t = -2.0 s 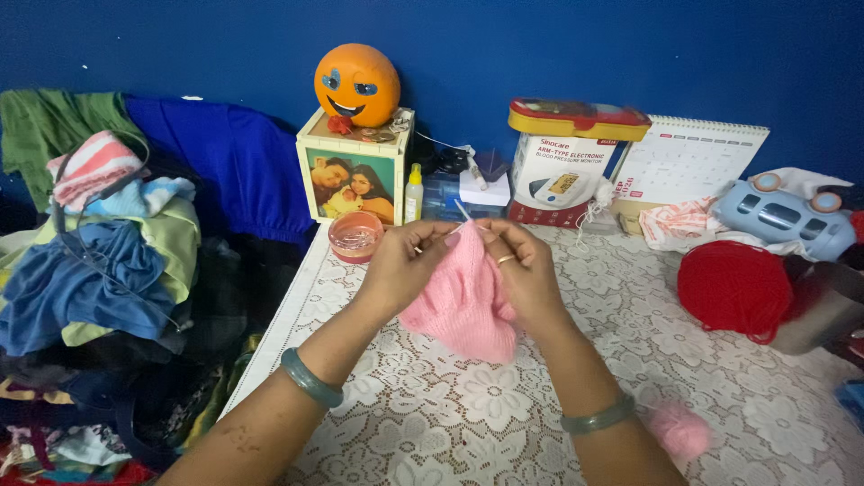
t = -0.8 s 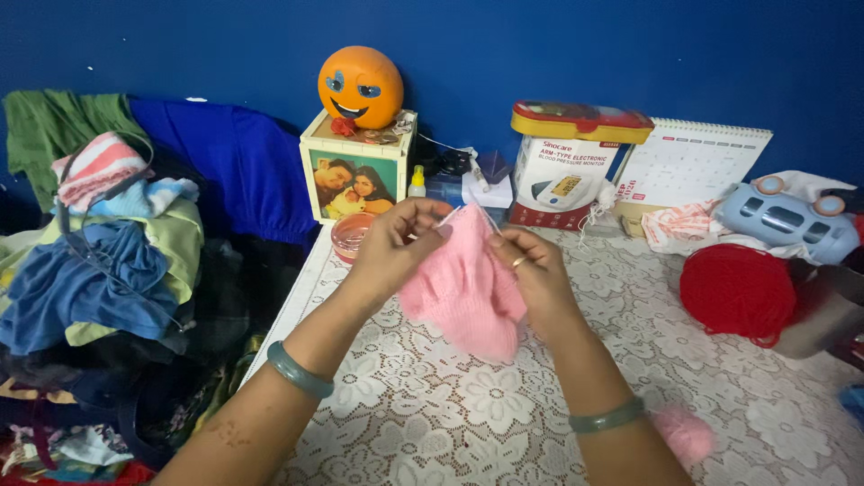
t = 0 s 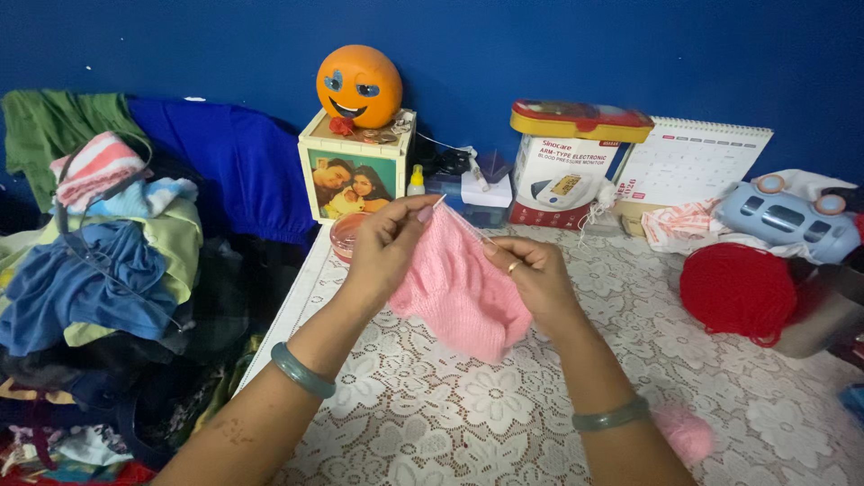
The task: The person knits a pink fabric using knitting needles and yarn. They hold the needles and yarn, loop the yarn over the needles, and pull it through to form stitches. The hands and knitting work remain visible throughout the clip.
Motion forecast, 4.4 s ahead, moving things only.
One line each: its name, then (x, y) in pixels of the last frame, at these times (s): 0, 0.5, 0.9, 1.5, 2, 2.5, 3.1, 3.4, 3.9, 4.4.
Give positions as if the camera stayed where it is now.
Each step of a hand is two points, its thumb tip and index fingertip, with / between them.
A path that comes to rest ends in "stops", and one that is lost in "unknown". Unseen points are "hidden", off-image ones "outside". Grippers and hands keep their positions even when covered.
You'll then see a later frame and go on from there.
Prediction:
pink knitted fabric on knitting needles: (458, 285) (453, 289) (452, 292) (459, 299) (457, 295) (464, 293) (458, 302) (464, 295) stops
left hand: (428, 216)/(438, 202) (437, 222)/(440, 210) (438, 225)/(440, 210) (444, 230)/(449, 218) (436, 225)/(434, 198) (434, 227)/(435, 217) (447, 242)/(447, 227) (443, 235)/(447, 221) (436, 225)/(441, 206) (447, 234)/(452, 218)
right hand: (489, 250)/(480, 245) (478, 250)/(467, 248) (489, 230)/(477, 226) (471, 186)/(462, 196) (481, 243)/(474, 248) (495, 251)/(496, 250) (483, 252)/(481, 260) (504, 249)/(504, 253) (493, 254)/(498, 264) (487, 249)/(484, 258)

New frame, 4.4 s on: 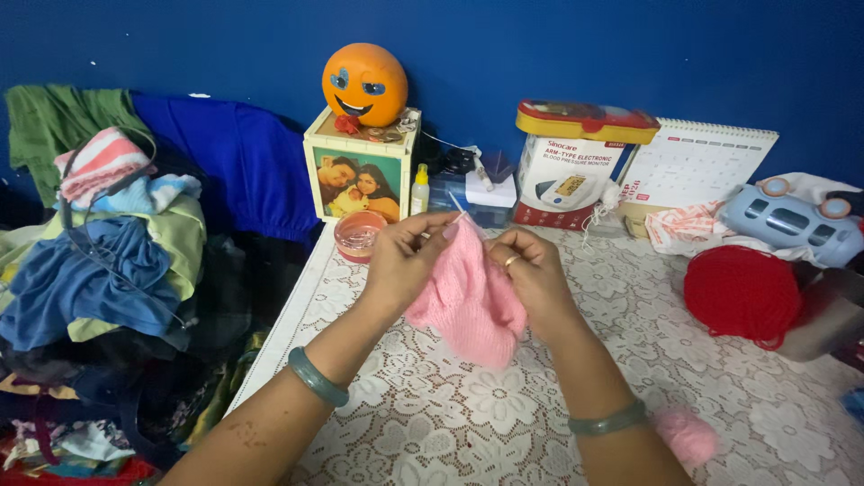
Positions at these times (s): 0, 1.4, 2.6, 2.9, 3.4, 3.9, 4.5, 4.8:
left hand: (453, 232)/(458, 216) (436, 220)/(438, 202) (453, 231)/(459, 218) (446, 226)/(451, 212) (450, 230)/(455, 218) (453, 238)/(458, 223) (441, 226)/(440, 203) (437, 223)/(438, 213)
right hand: (492, 248)/(490, 257) (491, 242)/(494, 246) (517, 253)/(517, 258) (505, 255)/(510, 262) (491, 247)/(496, 258) (446, 187)/(447, 199) (492, 242)/(490, 247) (495, 251)/(499, 257)

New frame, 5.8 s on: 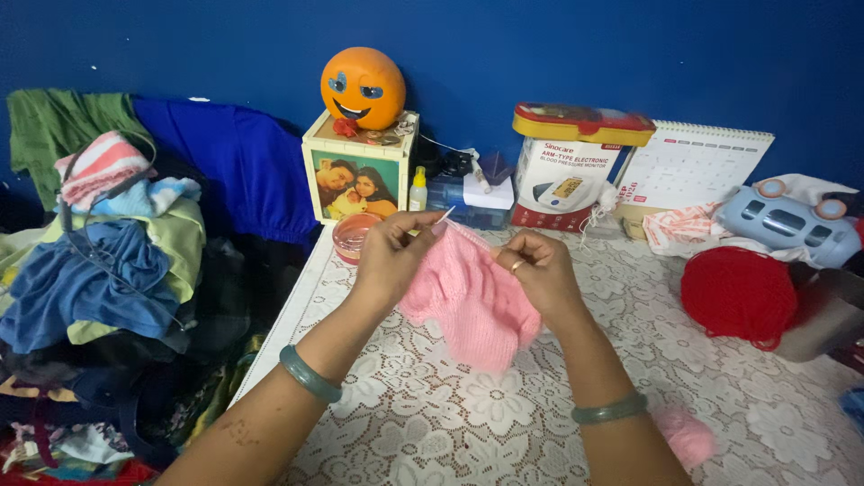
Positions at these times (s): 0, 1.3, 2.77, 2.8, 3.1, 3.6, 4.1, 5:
left hand: (439, 228)/(444, 217) (456, 244)/(459, 232) (453, 242)/(460, 226) (454, 242)/(461, 226) (446, 230)/(450, 223) (440, 229)/(443, 213) (452, 240)/(456, 228) (439, 230)/(441, 216)
right hand: (497, 254)/(501, 261) (477, 193)/(480, 210) (484, 241)/(472, 223) (484, 240)/(472, 223) (493, 249)/(488, 238) (487, 249)/(480, 243) (473, 194)/(468, 210) (485, 244)/(484, 246)

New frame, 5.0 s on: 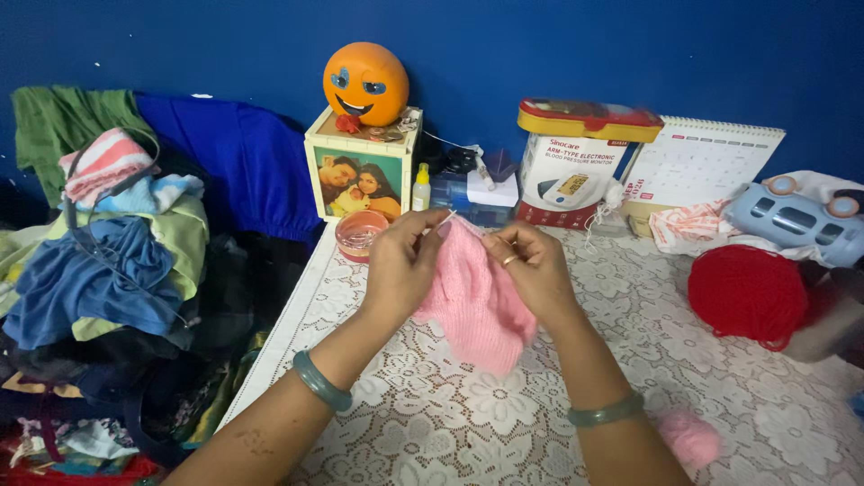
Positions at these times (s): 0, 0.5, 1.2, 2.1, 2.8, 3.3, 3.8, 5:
left hand: (442, 229)/(444, 215) (456, 246)/(458, 235) (447, 230)/(450, 219) (461, 246)/(465, 233) (444, 224)/(443, 208) (447, 232)/(448, 220) (457, 242)/(459, 227) (440, 226)/(443, 214)
right hand: (489, 243)/(487, 245) (484, 245)/(486, 255) (497, 251)/(503, 260) (462, 191)/(467, 206) (485, 239)/(483, 240) (497, 248)/(496, 249) (493, 247)/(495, 249) (487, 245)/(488, 250)

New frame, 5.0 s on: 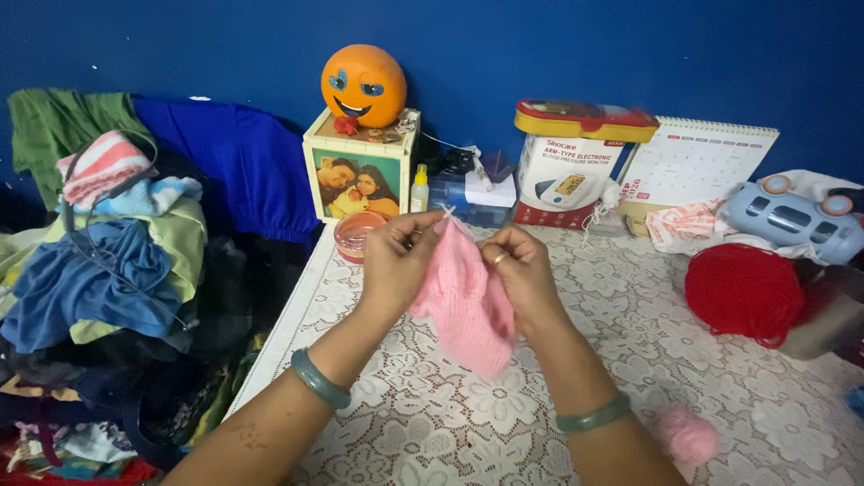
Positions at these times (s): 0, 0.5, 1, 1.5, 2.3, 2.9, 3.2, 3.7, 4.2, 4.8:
left hand: (439, 228)/(442, 217) (454, 239)/(454, 230) (454, 238)/(455, 227) (432, 224)/(436, 209) (448, 234)/(451, 227) (449, 230)/(452, 219) (452, 227)/(451, 224) (447, 219)/(447, 217) (443, 221)/(439, 213) (438, 216)/(445, 202)
right hand: (486, 247)/(486, 252) (468, 190)/(470, 201) (491, 224)/(490, 232) (482, 241)/(487, 241) (474, 245)/(473, 217) (489, 231)/(477, 232) (464, 252)/(460, 247) (476, 246)/(469, 241) (496, 241)/(500, 238) (487, 251)/(485, 241)

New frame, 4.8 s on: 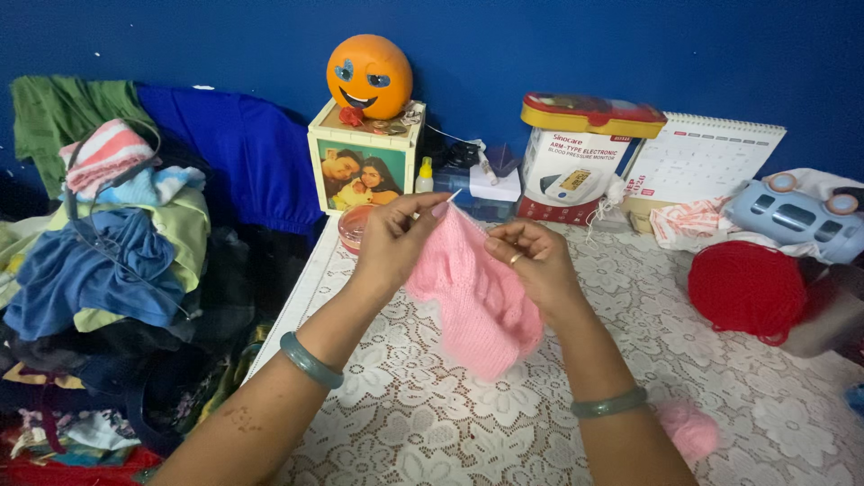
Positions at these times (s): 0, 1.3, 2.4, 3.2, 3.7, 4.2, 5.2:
left hand: (443, 210)/(449, 196) (459, 228)/(465, 216) (444, 212)/(449, 195) (461, 229)/(463, 216) (465, 233)/(465, 223) (450, 218)/(458, 206) (459, 226)/(465, 216)
right hand: (491, 246)/(489, 236) (501, 192)/(503, 213) (490, 241)/(494, 239) (490, 237)/(494, 239) (498, 229)/(492, 216) (491, 246)/(482, 224) (494, 236)/(481, 235)

